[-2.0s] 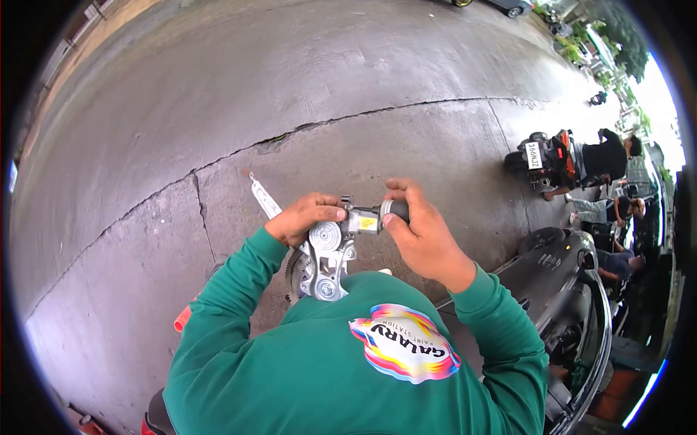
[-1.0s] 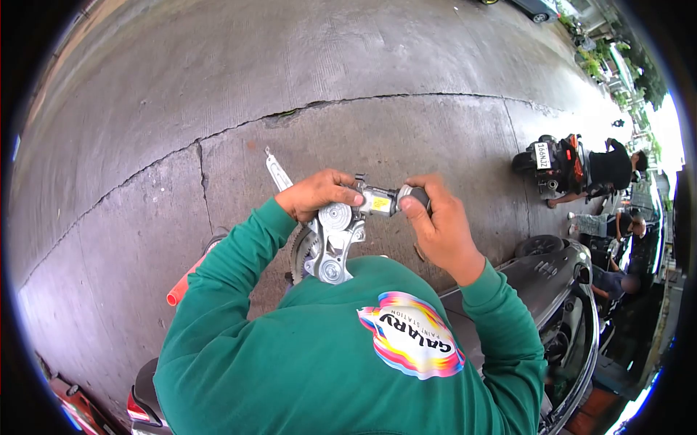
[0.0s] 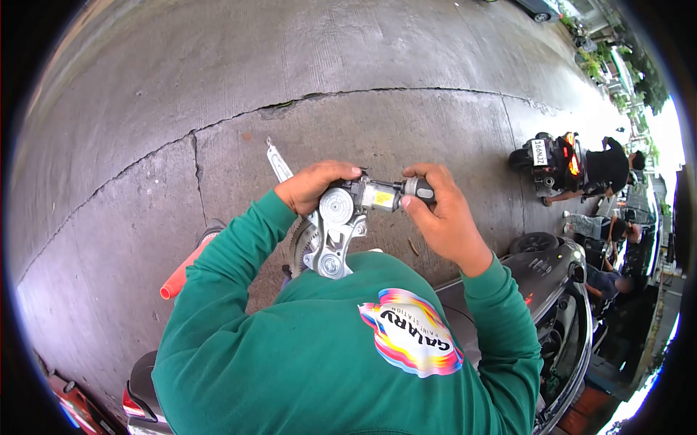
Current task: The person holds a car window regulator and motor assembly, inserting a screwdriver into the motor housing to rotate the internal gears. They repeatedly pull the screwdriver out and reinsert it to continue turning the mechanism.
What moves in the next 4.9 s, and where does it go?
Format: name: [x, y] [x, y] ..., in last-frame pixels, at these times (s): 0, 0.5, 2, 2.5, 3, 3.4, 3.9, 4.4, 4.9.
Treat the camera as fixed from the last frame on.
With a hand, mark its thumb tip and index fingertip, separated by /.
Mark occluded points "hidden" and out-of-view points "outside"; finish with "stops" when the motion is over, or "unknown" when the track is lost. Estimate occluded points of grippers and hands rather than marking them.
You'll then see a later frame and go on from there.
metal window regulator with motor: [337, 208] [340, 212] [338, 214] [338, 213] [338, 213] [334, 218] [332, 222] [328, 219] [333, 212]
stubby black and grey screwdriver: [412, 188] [414, 184] [398, 185] [398, 182] [400, 182] [372, 182] [375, 173] [429, 184] [428, 252]
right hand: [410, 192]/[410, 173] [403, 184]/[405, 184] [392, 187]/[398, 181] [391, 185]/[396, 184] [386, 188]/[392, 184] [381, 194]/[389, 184] [381, 189]/[376, 173] [424, 171]/[418, 164] [422, 266]/[411, 245]

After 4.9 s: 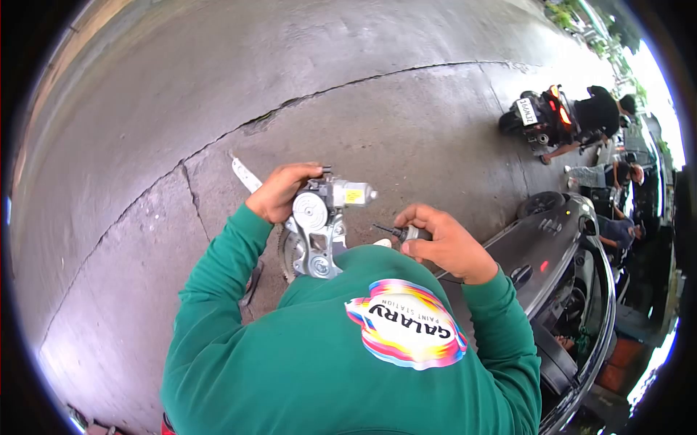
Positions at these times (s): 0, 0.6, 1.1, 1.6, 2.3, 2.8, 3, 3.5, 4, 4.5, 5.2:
metal window regulator with motor: [310, 212] [314, 211] [315, 211] [314, 210] [299, 207] [283, 209] [286, 208] [279, 209] stops
stubby black and grey screwdriver: [407, 234] [391, 216] [385, 218] [389, 218] [348, 198] [334, 201] [337, 194] [328, 195] stops
left hand: [317, 169]/[328, 167] [320, 169]/[329, 171] [322, 169]/[335, 172] [323, 168]/[332, 170] [301, 164]/[312, 164] [284, 168]/[292, 171] [289, 167]/[300, 169] [274, 165]/[295, 168] [273, 169]/[289, 170] [273, 168]/[293, 171] [277, 164]/[300, 169]
right hand: [403, 249]/[389, 230] [390, 219]/[387, 204] [387, 219]/[385, 212] [378, 230]/[380, 216] [330, 197]/[330, 193] [320, 199]/[319, 198] [321, 195]/[317, 195] [314, 195]/[311, 195] [307, 197]/[306, 196] [309, 198]/[308, 195] [316, 198]/[312, 196]

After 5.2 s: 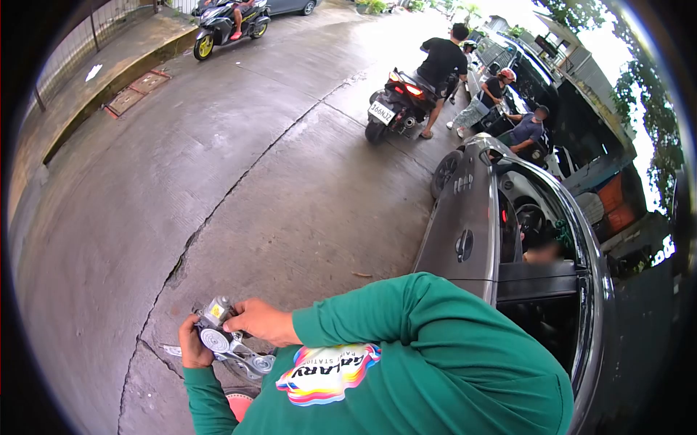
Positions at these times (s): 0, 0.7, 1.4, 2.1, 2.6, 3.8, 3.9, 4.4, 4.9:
metal window regulator with motor: [215, 340] [217, 339] [217, 338] [218, 338] [218, 337] [219, 339] [220, 340] [230, 341] [218, 350]
stubby black and grey screwdriver: [235, 316] [239, 315] [241, 313] [242, 311] [242, 310] [245, 315] [247, 310] [223, 285] [230, 310]
left hand: [193, 311]/[210, 304] [196, 308]/[209, 303] [195, 307]/[212, 301] [196, 307]/[212, 303] [196, 306]/[212, 301] [202, 308]/[210, 304] [204, 308]/[212, 303] [206, 298]/[222, 300] [202, 314]/[211, 307]
right hand: [225, 323]/[224, 322] [230, 322]/[230, 321] [232, 323]/[232, 322] [233, 322]/[232, 321] [231, 321]/[234, 320] [236, 322]/[235, 320] [239, 317]/[238, 315] [217, 299]/[218, 293] [220, 332]/[214, 315]

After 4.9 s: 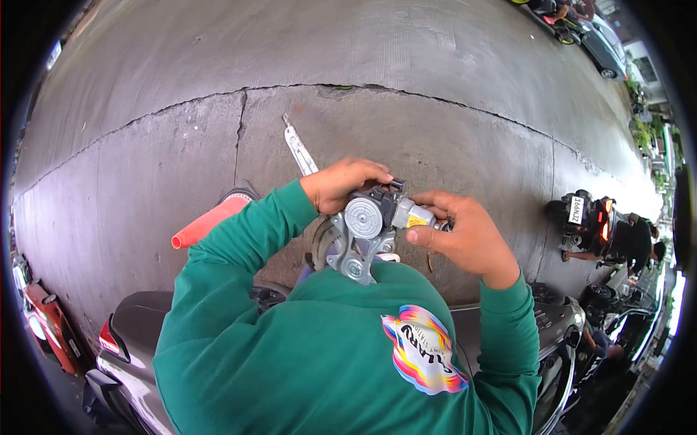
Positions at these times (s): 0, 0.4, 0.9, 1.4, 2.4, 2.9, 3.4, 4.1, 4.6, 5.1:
metal window regulator with motor: [363, 219] [358, 220] [350, 225] [346, 225] [331, 215] [334, 214] [331, 213] [290, 252] [303, 274] [307, 272]
stubby black and grey screwdriver: [444, 226] [442, 228] [436, 230] [454, 217] [407, 178] [416, 167] [435, 149] [373, 205] [358, 257] [394, 294]
left hand: [388, 174]/[398, 178] [377, 180]/[391, 183] [366, 188]/[379, 196] [369, 211]/[381, 200] [346, 189]/[358, 186] [349, 188]/[360, 186] [344, 184]/[357, 186] [266, 197]/[306, 221] [266, 246]/[306, 246] [277, 242]/[321, 238]
right hand: [414, 228]/[413, 200] [414, 223]/[403, 205] [410, 223]/[397, 207] [431, 202]/[419, 190] [416, 160]/[403, 155] [429, 143]/[413, 139] [445, 128]/[422, 130] [368, 200]/[360, 185] [365, 263]/[370, 211] [376, 303]/[396, 286]

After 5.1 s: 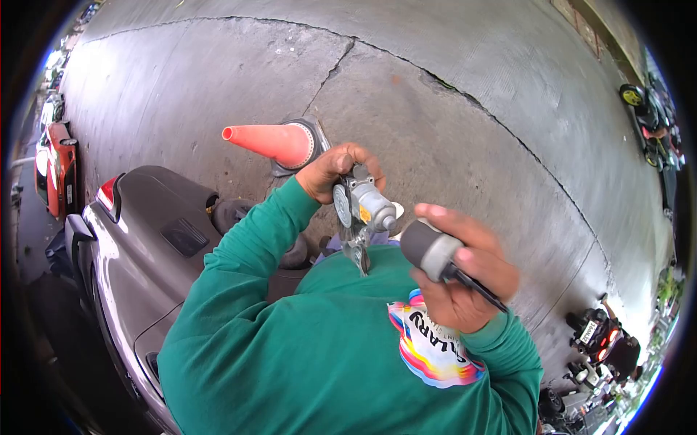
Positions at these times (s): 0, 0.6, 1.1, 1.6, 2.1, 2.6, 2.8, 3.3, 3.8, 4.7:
metal window regulator with motor: [346, 207] [339, 216] [352, 215] [363, 204] [379, 195] [415, 204] [419, 203] [458, 212] [542, 295] [518, 385]
stubby black and grey screwdriver: [442, 259] [453, 196] [419, 179] [426, 158] [453, 171] [501, 204] [508, 227] [516, 287] [497, 369] [461, 425]
left hand: [337, 158]/[375, 184] [366, 151]/[390, 181] [384, 166]/[399, 174] [390, 169]/[415, 177] [423, 156]/[426, 162] [468, 177]/[461, 182] [473, 180]/[465, 184] [508, 199]/[502, 203] [574, 296]/[567, 298] [507, 401]/[502, 396]
right hand: [411, 264]/[459, 243] [450, 195]/[452, 172] [402, 178]/[400, 164] [410, 168]/[409, 161] [444, 177]/[455, 168] [499, 206]/[499, 196] [503, 228]/[505, 220] [511, 287]/[519, 281] [497, 367]/[500, 366] [469, 430]/[472, 427]

